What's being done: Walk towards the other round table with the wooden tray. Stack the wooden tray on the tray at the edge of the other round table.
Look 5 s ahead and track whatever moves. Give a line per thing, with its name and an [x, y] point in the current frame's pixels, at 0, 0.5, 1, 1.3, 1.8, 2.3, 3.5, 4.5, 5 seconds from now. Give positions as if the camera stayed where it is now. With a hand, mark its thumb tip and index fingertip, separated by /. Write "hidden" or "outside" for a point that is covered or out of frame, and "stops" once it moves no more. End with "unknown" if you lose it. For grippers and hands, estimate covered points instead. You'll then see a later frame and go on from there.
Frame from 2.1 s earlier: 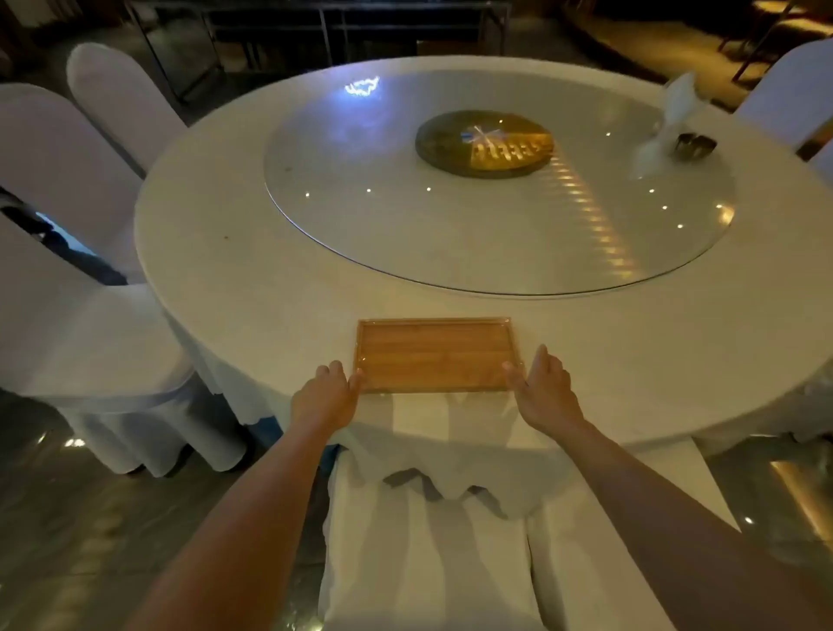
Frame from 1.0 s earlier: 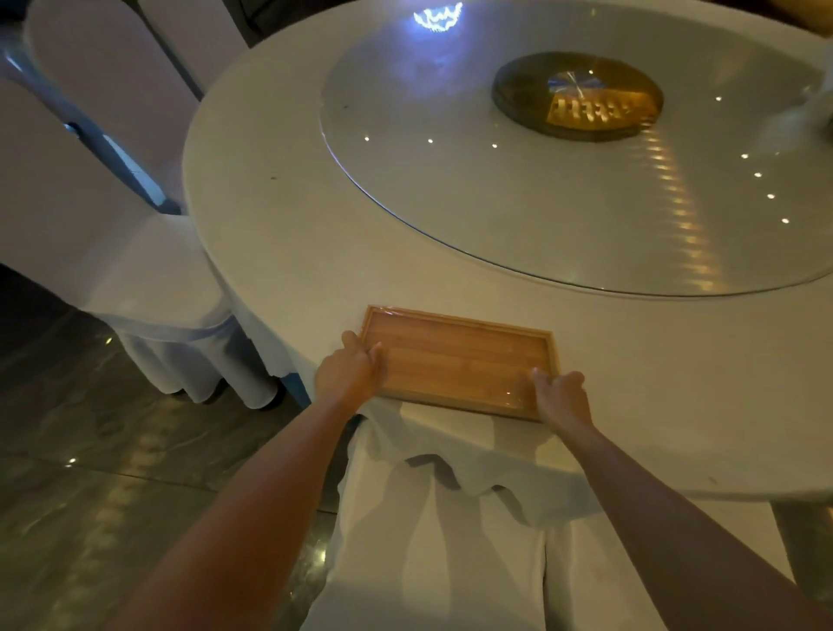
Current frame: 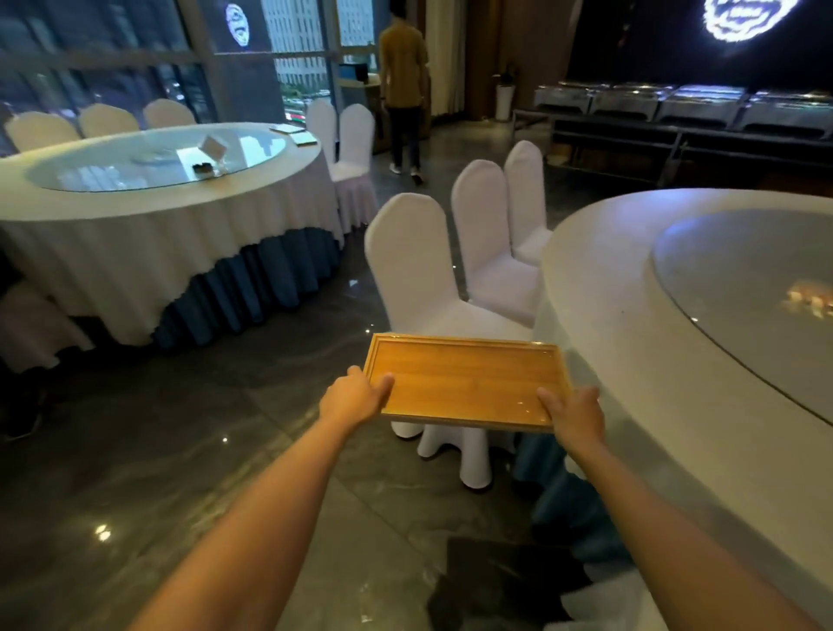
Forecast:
wooden tray: [466, 381] [343, 307] [315, 219] [309, 196] [312, 157] [334, 138] [330, 130] [306, 138] [306, 140]
left hand: [389, 371]/[357, 378] [278, 307]/[255, 320] [266, 215]/[255, 234] [267, 191]/[260, 206] [278, 149]/[272, 161] [308, 130]/[303, 141] [313, 128]/[312, 139] [301, 139]/[304, 149] [304, 138]/[312, 147]
right hand: [542, 387]/[572, 391] [396, 298]/[413, 303] [350, 205]/[364, 212] [338, 186]/[351, 190] [335, 149]/[346, 153] [353, 131]/[361, 136] [344, 120]/[347, 122] [307, 128]/[307, 131] [305, 132]/[304, 136]

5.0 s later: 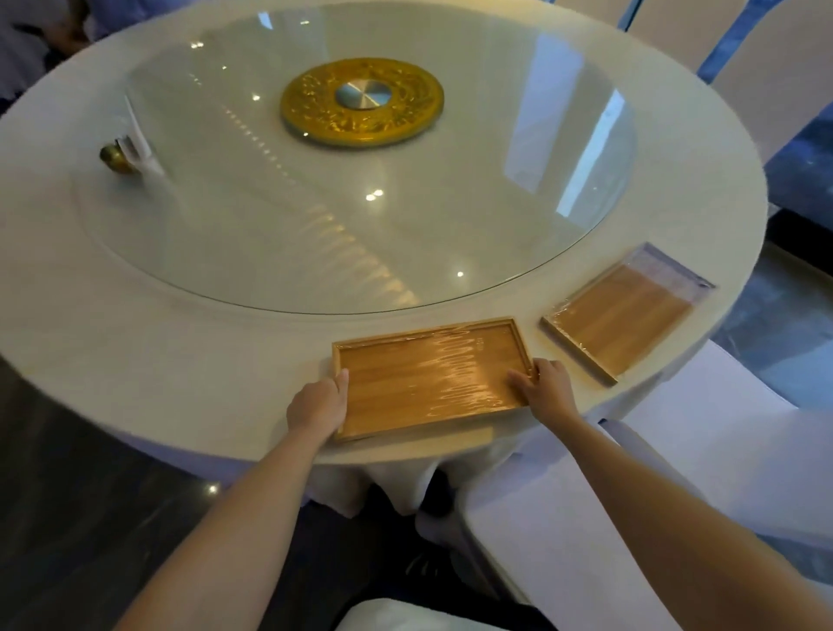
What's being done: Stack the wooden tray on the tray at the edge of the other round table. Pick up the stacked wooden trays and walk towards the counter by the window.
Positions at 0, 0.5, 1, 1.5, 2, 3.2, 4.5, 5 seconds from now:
wooden tray: [433, 377] [431, 376] [444, 377] [439, 389] [439, 389] [439, 389] [439, 389] [441, 419]
wooden tray: [627, 312] [627, 312] [627, 312] [619, 313] [610, 316] [480, 307] [428, 369] [429, 369]
left hand: [344, 365]/[336, 407] [341, 368]/[331, 403] [377, 335]/[355, 343] [566, 317]/[556, 358] [568, 326]/[566, 363] [407, 295]/[384, 302] [344, 368]/[325, 374] [344, 371]/[342, 388]
right hand: [509, 370]/[523, 370] [511, 368]/[523, 368] [535, 338]/[545, 326] [678, 270]/[697, 263] [672, 277]/[692, 273] [558, 306]/[583, 311] [500, 360]/[524, 363] [503, 352]/[508, 367]

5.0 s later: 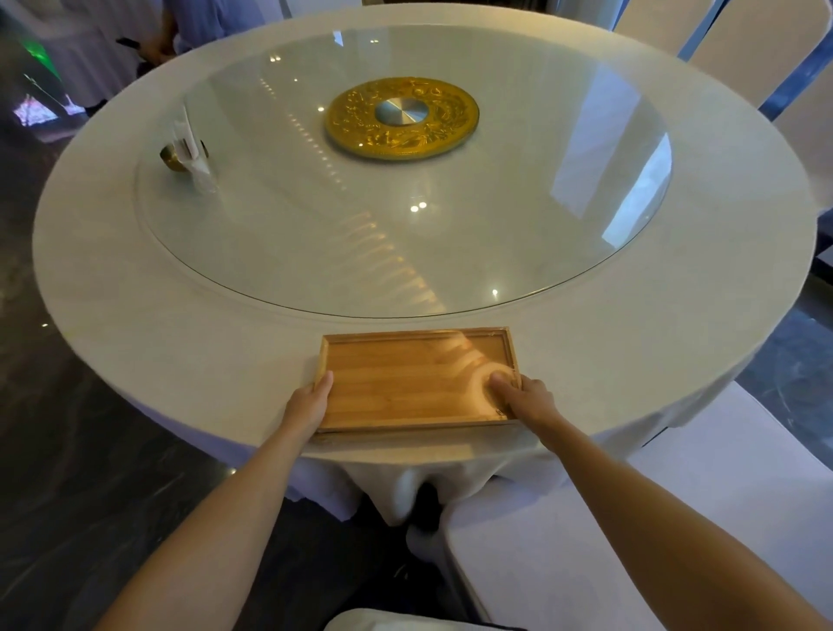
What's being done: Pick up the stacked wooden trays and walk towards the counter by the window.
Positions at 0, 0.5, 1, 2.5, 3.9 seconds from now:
wooden tray: [416, 429] [422, 431] [559, 417] hidden hidden
wooden tray: [416, 379] [425, 375] [585, 370] hidden hidden
left hand: [331, 370]/[331, 387] [336, 360]/[333, 373] [498, 316]/[487, 334] unknown
right hand: [486, 370]/[496, 387] [498, 372]/[498, 386] [679, 409]/[668, 415] unknown

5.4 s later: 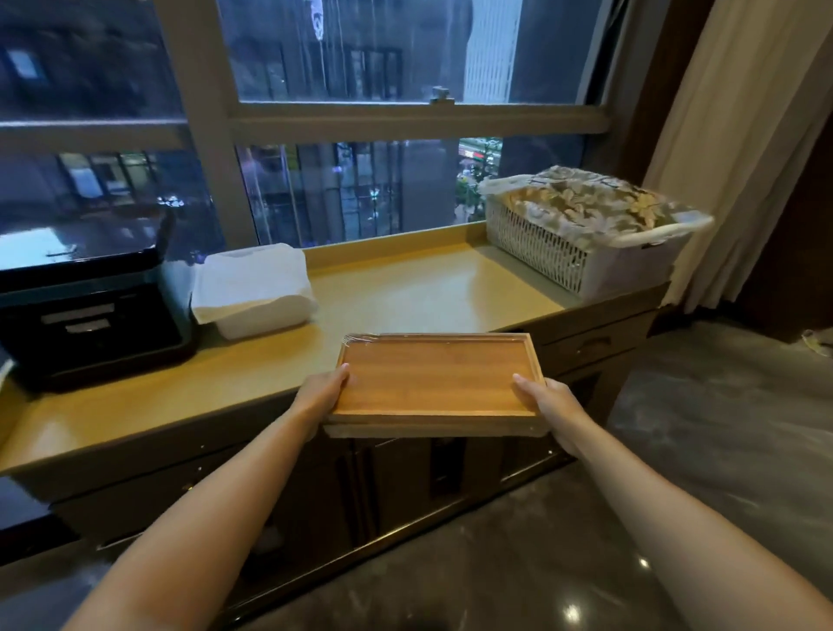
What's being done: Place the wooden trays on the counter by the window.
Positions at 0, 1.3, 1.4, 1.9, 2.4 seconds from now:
wooden tray: [435, 424] [414, 273] [412, 272] [408, 267] [407, 268]
wooden tray: [436, 377] [405, 256] [403, 255] stops
wooden tray: [435, 433] [415, 276] [414, 274] [409, 270] [408, 271]
left hand: [348, 364]/[353, 383] [365, 259]/[363, 274] [364, 258]/[362, 272] [366, 247]/[363, 259] [353, 234]/[342, 245]
right hand: [514, 373]/[512, 381] [437, 246]/[437, 255] [435, 246]/[436, 255] [429, 243]/[429, 252] [431, 227]/[441, 232]

